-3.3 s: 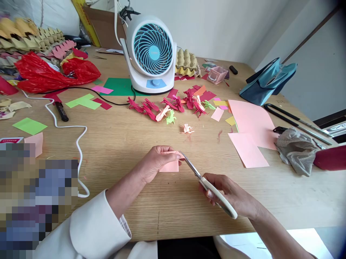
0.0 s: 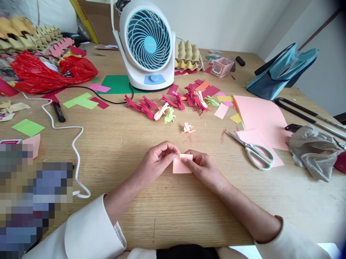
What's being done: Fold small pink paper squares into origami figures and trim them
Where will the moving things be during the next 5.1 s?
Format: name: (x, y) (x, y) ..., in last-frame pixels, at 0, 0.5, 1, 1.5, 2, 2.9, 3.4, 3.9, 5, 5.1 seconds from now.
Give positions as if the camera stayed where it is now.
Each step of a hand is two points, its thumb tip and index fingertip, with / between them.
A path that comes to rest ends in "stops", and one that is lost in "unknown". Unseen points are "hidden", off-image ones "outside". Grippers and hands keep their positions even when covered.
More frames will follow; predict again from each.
left hand: (178, 154)/(179, 156) (173, 158)/(179, 161) (176, 158)/(178, 160) (181, 160)/(177, 159) (181, 159)/(181, 159) (181, 160)/(185, 158) stops

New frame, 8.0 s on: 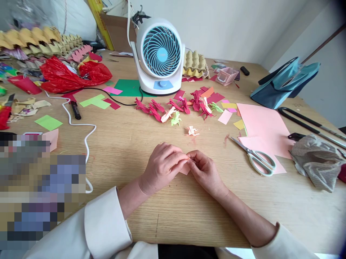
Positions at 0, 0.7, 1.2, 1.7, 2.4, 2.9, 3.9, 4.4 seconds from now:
left hand: (184, 159)/(186, 160) (184, 159)/(187, 160) (184, 159)/(186, 160) (185, 159)/(187, 160) (185, 162)/(185, 163) (184, 158)/(185, 160) (183, 160)/(182, 161) (183, 158)/(178, 163)

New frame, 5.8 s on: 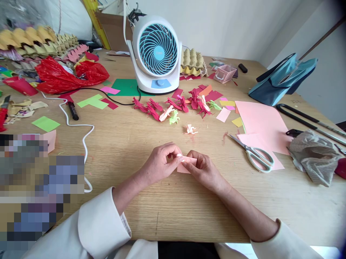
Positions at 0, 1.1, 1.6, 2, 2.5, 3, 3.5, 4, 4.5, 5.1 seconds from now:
small folded pink paper: (185, 165) (185, 161) (186, 160) (185, 161) (184, 162) (184, 157) (186, 159) (182, 164) stops
left hand: (183, 156)/(179, 161) (185, 158)/(181, 161) (186, 159)/(182, 163) (186, 156)/(181, 164) (182, 152)/(182, 161) (183, 153)/(181, 156) (185, 159)/(183, 160) (185, 158)/(186, 160) (189, 160)/(184, 165) (191, 161)/(182, 164)
right hand: (182, 161)/(190, 167) (183, 160)/(186, 165) (182, 163)/(185, 166) (183, 163)/(186, 168) (182, 162)/(187, 167) (186, 160)/(186, 160) (193, 160)/(191, 160) (194, 163)/(189, 163) (194, 165)/(192, 165) (192, 161)/(193, 162)

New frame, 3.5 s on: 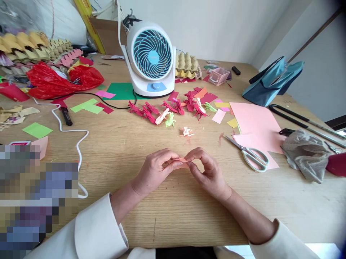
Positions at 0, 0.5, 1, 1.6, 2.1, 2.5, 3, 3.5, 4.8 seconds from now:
small folded pink paper: (182, 162) (179, 168) (180, 170) (180, 169) (182, 164) (184, 161) (183, 161) (183, 163) (182, 168)
right hand: (189, 163)/(187, 163) (190, 166)/(185, 166) (190, 167)/(189, 168) (189, 164)/(190, 165) (186, 162)/(190, 165) (189, 163)/(191, 167) (190, 164)/(191, 168) (185, 163)/(188, 165) (180, 162)/(187, 167)

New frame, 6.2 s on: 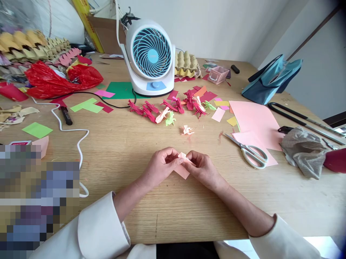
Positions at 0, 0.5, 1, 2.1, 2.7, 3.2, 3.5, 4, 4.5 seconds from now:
small folded pink paper: (182, 166) (182, 166) (181, 160) (180, 158) (185, 156) (183, 160) (183, 161) (185, 160) (186, 159)
left hand: (186, 158)/(182, 161) (181, 154)/(179, 164) (181, 154)/(177, 159) (178, 151)/(173, 156) (173, 154)/(177, 158) (174, 156)/(175, 160) (177, 160)/(177, 159) (182, 168)/(183, 171) (182, 165)/(184, 167)
right hand: (180, 161)/(188, 166) (181, 162)/(188, 166) (181, 165)/(186, 168) (182, 163)/(189, 168) (194, 159)/(192, 162) (192, 164)/(189, 166) (192, 163)/(191, 168) (187, 168)/(190, 171) (189, 165)/(191, 169)

